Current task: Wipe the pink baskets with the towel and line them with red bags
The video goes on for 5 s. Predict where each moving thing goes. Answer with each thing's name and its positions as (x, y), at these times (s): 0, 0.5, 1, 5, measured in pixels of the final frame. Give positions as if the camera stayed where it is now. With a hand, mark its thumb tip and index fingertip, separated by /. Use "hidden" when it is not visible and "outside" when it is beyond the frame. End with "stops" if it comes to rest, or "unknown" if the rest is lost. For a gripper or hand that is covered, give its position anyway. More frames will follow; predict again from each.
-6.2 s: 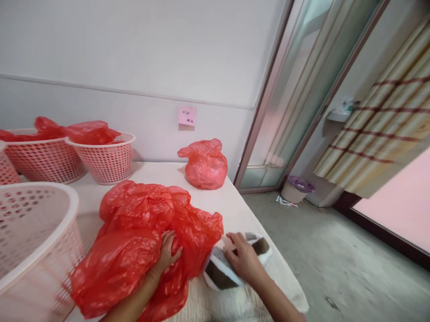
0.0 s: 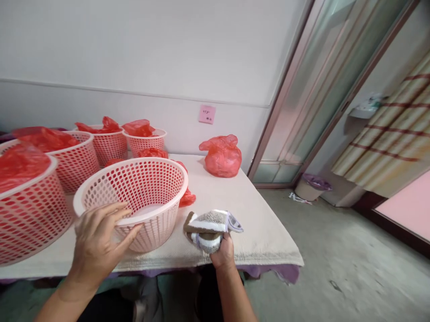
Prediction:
brown, grey and white striped towel: (210, 228) (194, 249) (179, 261) (143, 321)
left hand: (136, 223)/(129, 212) (180, 274)/(167, 245) (169, 275)/(167, 263) (97, 320)/(103, 301)
right hand: (221, 220)/(212, 216) (202, 229)/(196, 229) (194, 233)/(179, 234) (183, 270)/(175, 260)

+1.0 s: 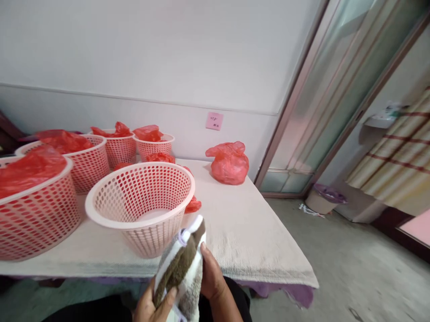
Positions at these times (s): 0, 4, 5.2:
brown, grey and white striped towel: (183, 271) outside outside
left hand: (172, 286)/(170, 272) outside/(105, 307) outside/(100, 299)
right hand: (199, 242)/(184, 242) (188, 282)/(180, 270) outside

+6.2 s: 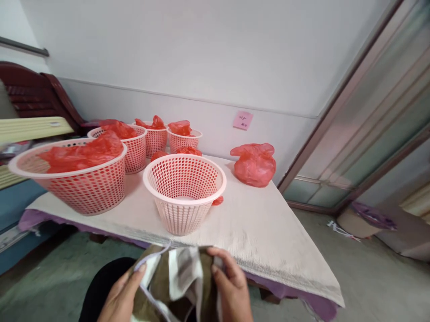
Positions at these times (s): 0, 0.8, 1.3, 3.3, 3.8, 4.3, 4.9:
brown, grey and white striped towel: (177, 284) (175, 276) (158, 277) (161, 283) (155, 293) (164, 289) (167, 299)
left hand: (143, 267)/(143, 261) (163, 279)/(169, 264) (154, 275)/(152, 251) (142, 278)/(145, 261) (140, 271)/(149, 261) (139, 272)/(147, 266) (148, 275)/(152, 272)
right hand: (212, 264)/(211, 254) (175, 310)/(160, 276) (171, 301)/(168, 277) (182, 308)/(174, 312) (179, 280)/(175, 258) (208, 257)/(207, 265) (189, 293)/(183, 288)

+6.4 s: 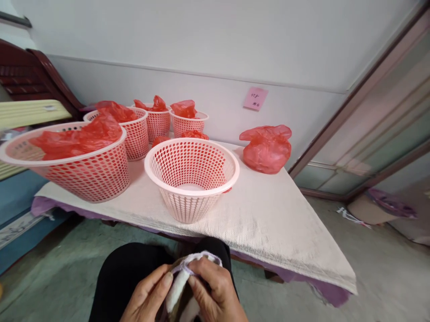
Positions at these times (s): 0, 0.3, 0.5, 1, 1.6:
brown, grey and white striped towel: (185, 286) (178, 286) (171, 285) (162, 275) (200, 286)
right hand: (187, 276)/(181, 282) (183, 295)/(179, 282) (196, 294)/(195, 281) (209, 289)/(195, 247) (219, 255)/(210, 255)

